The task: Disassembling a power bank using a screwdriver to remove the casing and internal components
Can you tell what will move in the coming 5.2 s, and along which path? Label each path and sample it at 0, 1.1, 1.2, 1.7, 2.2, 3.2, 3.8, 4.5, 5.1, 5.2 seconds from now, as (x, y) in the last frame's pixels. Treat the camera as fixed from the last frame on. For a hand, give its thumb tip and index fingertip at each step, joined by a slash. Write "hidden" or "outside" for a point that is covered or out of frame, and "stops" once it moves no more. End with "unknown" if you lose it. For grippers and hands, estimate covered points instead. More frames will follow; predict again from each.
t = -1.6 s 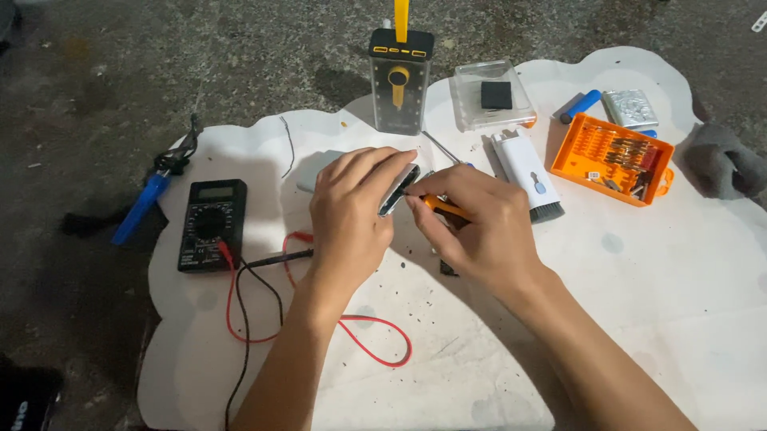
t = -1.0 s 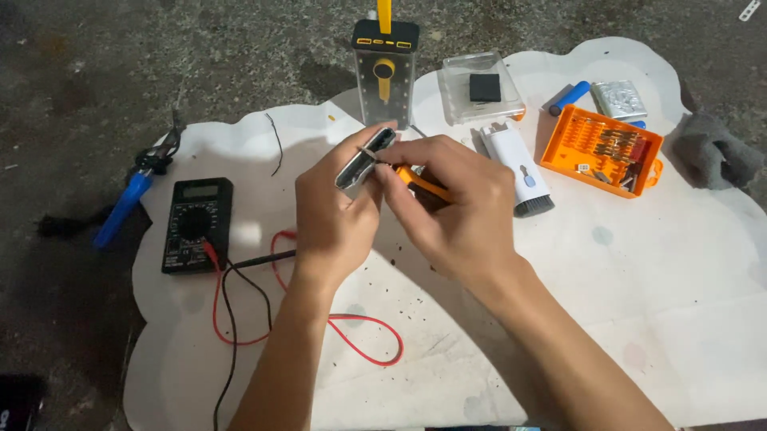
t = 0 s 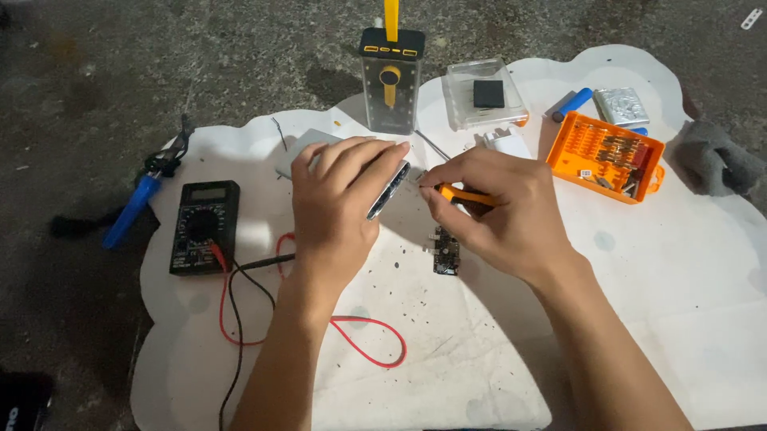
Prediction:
silver power bank: (374, 182) (371, 183) (371, 184) (380, 184) (355, 167) (370, 193) (370, 198) stops
orange and black screwdriver: (465, 196) (446, 203) (447, 205) (444, 201) (449, 193) (459, 195) (455, 201) (448, 207) stops
left hand: (377, 194)/(406, 147) (365, 206)/(400, 151) (370, 211)/(401, 149) (366, 207)/(402, 153) (371, 166)/(381, 135) (373, 194)/(397, 160) (368, 192)/(398, 171) (371, 203)/(400, 178) stops
right hand: (427, 190)/(425, 189) (413, 190)/(414, 191) (414, 190)/(417, 191) (415, 188)/(418, 190) (414, 179)/(418, 183) (418, 188)/(409, 174) (422, 193)/(410, 185) (414, 201)/(404, 194) (411, 195)/(401, 190) (409, 198)/(400, 191)

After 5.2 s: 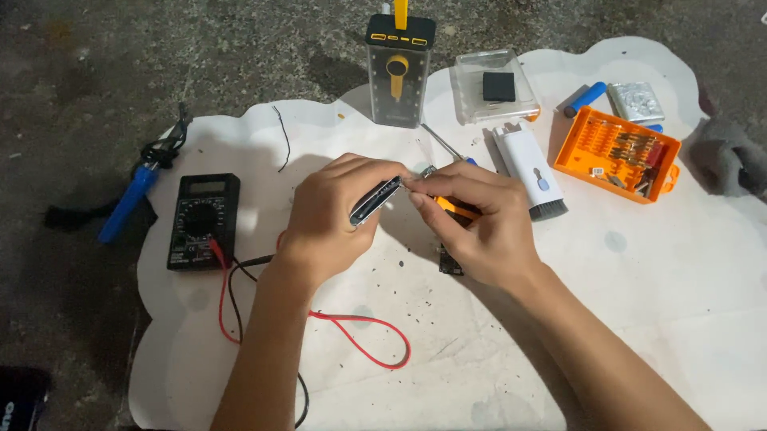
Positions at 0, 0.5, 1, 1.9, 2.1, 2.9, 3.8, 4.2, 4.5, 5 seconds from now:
silver power bank: (373, 200) (378, 197) (380, 196) (363, 197) (368, 201) (355, 192) (363, 201) (362, 199) (362, 195) (359, 190)
orange and black screwdriver: (455, 208) (454, 208) (452, 207) (470, 184) (475, 185) (476, 171) (453, 196) (447, 206) (448, 216) (441, 224)
left hand: (376, 198)/(408, 174) (371, 198)/(410, 173) (379, 197)/(414, 168) (372, 194)/(400, 164) (381, 205)/(406, 165) (382, 205)/(376, 168) (368, 214)/(366, 178) (360, 211)/(372, 179) (370, 208)/(371, 178) (368, 194)/(369, 176)
right hand: (416, 196)/(407, 189) (414, 194)/(405, 187) (415, 192)/(411, 182) (432, 180)/(433, 161) (435, 179)/(434, 162) (446, 182)/(476, 144) (424, 210)/(445, 189) (427, 221)/(450, 199) (435, 221)/(446, 208) (422, 231)/(444, 224)

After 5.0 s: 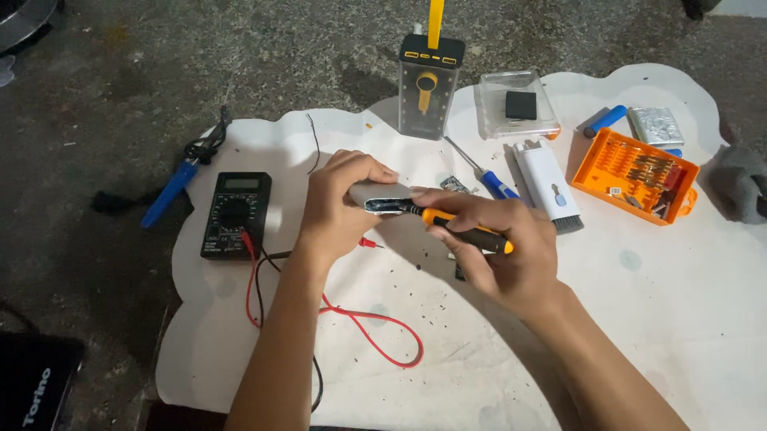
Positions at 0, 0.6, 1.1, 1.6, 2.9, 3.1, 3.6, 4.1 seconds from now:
silver power bank: (381, 196) (384, 198) (386, 197) (387, 196) (391, 193) (375, 185) (382, 183) (386, 176)
orange and black screwdriver: (460, 229) (459, 254) (473, 224) (460, 249) (497, 235) (519, 201) (492, 202) (471, 215)
left hand: (390, 201)/(392, 183) (391, 192)/(391, 182) (383, 189)/(390, 180) (388, 197)/(393, 177) (405, 204)/(396, 175) (405, 192)/(379, 165) (374, 174)/(376, 159) (375, 169)/(383, 156)
right hand: (441, 234)/(463, 228) (431, 245)/(451, 269) (450, 234)/(478, 222) (449, 241)/(442, 245) (466, 245)/(494, 227) (488, 203)/(525, 188) (459, 205)/(459, 210) (420, 215)/(430, 195)

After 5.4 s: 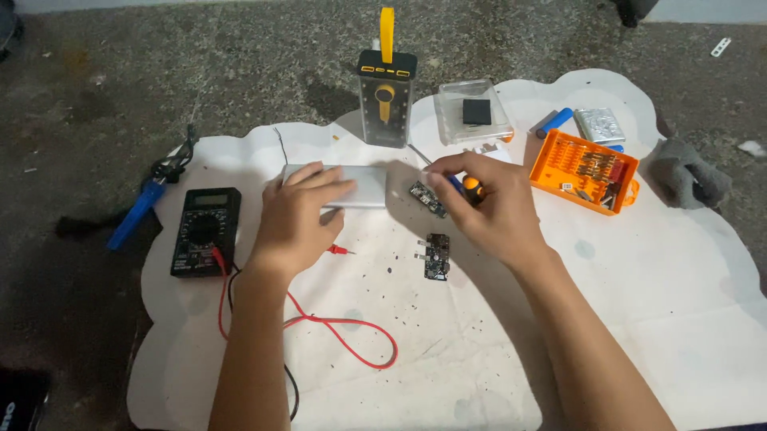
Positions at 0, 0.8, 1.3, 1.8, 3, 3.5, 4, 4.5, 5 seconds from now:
orange and black screwdriver: (472, 188) (467, 180) (453, 171) (447, 170) (425, 177) (419, 180) (428, 170) (431, 173) (420, 184)
left hand: (337, 215)/(355, 186) (398, 198)/(397, 177) (402, 194)/(405, 183) (395, 188)/(399, 180) (375, 172)/(373, 162) (362, 168)/(363, 156) (379, 180)/(379, 170) (408, 211)/(405, 191) (409, 208)/(422, 206)
right hand: (430, 174)/(427, 168) (499, 136)/(472, 151) (478, 145)/(473, 148) (468, 149)/(462, 148) (433, 186)/(433, 159) (423, 201)/(432, 165) (432, 187)/(447, 149) (434, 182)/(439, 134) (425, 186)/(424, 147)

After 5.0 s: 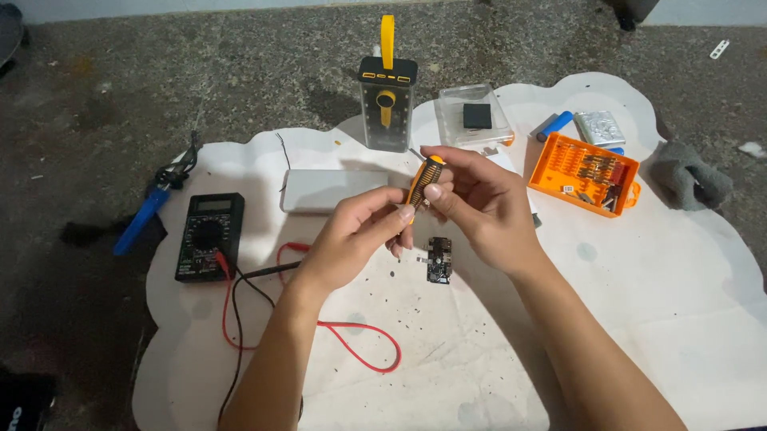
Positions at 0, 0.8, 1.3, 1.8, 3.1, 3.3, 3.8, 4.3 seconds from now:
orange and black screwdriver: (421, 189) (418, 200) (414, 201) (412, 206) (386, 228) (384, 221) (420, 177) (423, 171)
left hand: (410, 212)/(423, 211) (406, 211)/(425, 221) (406, 210)/(417, 223) (404, 210)/(411, 228) (309, 158)/(386, 175) (296, 157)/(378, 171) (331, 159)/(369, 176) (366, 178)/(372, 190)
right hand: (425, 191)/(424, 152) (443, 178)/(430, 161) (422, 209)/(425, 170) (436, 194)/(429, 183) (413, 210)/(427, 242) (413, 212)/(416, 226) (456, 164)/(452, 179) (457, 157)/(457, 176)

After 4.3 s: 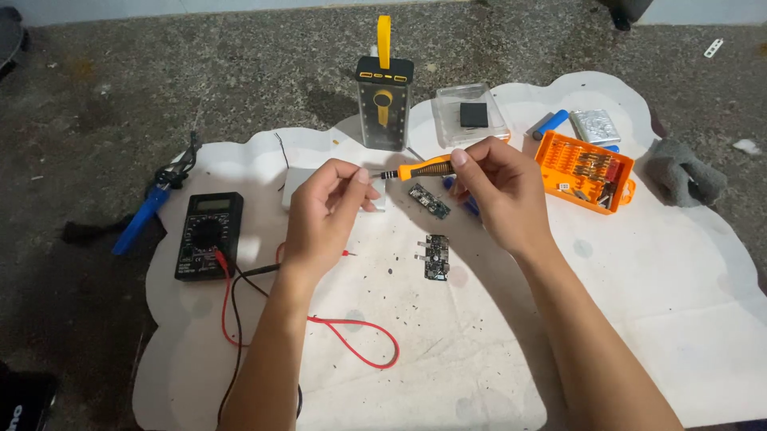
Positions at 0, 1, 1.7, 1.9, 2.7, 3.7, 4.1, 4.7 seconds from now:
silver power bank: (334, 189) (334, 189) (334, 189) (334, 189) (337, 190) (335, 178) (288, 156) (322, 172)
orange and black screwdriver: (421, 169) (475, 158) (455, 174) (452, 177) (476, 145) (471, 144) (454, 147) (416, 177)
left hand: (364, 176)/(370, 187) (420, 214)/(423, 226) (402, 197)/(405, 213) (401, 200)/(402, 217) (381, 226)/(362, 169) (370, 191)/(336, 149) (210, 155)/(277, 109) (274, 141)/(334, 141)
right hand: (454, 155)/(454, 174) (508, 131)/(497, 163) (480, 144)/(469, 177) (475, 145)/(468, 180) (503, 131)/(484, 136) (499, 133)/(479, 131) (481, 148)/(472, 140) (440, 187)/(427, 164)

